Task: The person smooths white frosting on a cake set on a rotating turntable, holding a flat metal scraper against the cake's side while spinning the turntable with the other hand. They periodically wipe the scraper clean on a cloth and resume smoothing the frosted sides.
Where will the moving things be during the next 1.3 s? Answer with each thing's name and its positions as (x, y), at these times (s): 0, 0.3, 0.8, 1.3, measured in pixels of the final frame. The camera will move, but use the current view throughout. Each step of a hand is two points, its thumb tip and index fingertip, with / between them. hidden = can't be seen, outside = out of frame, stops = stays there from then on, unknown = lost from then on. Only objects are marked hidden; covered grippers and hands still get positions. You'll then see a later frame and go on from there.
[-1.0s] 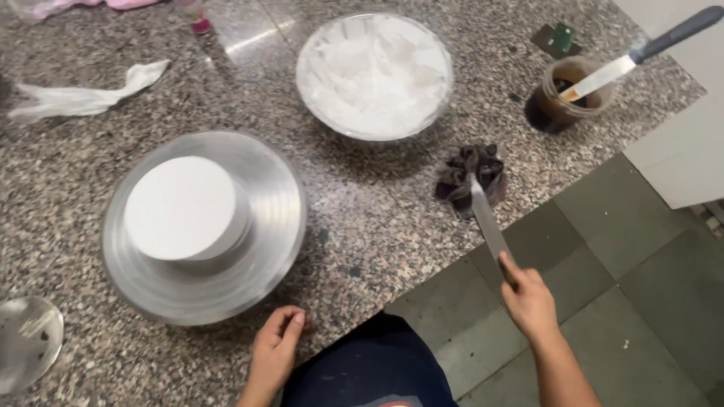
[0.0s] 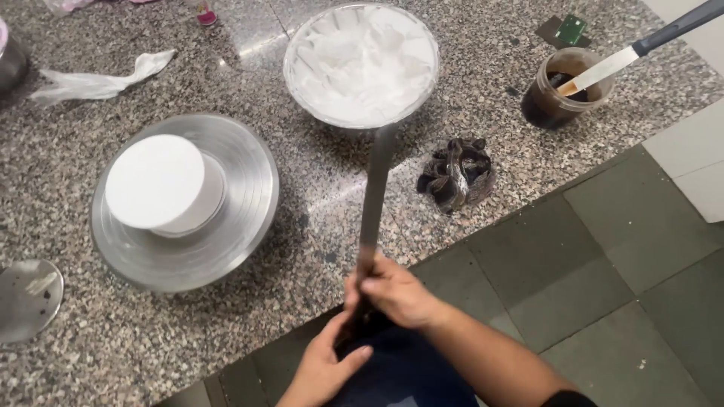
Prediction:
long metal spatula with black handle: (370, 232) (361, 269) (328, 300) (390, 262)
dark crumpled cloth: (456, 174) (456, 174) (456, 174) (501, 143)
left hand: (363, 345)/(356, 314) (360, 356)/(357, 359) (368, 368)/(365, 376) (405, 339)/(399, 342)
right hand: (373, 284)/(359, 271) (407, 237)/(400, 221) (521, 149)/(526, 125) (489, 183)/(483, 165)

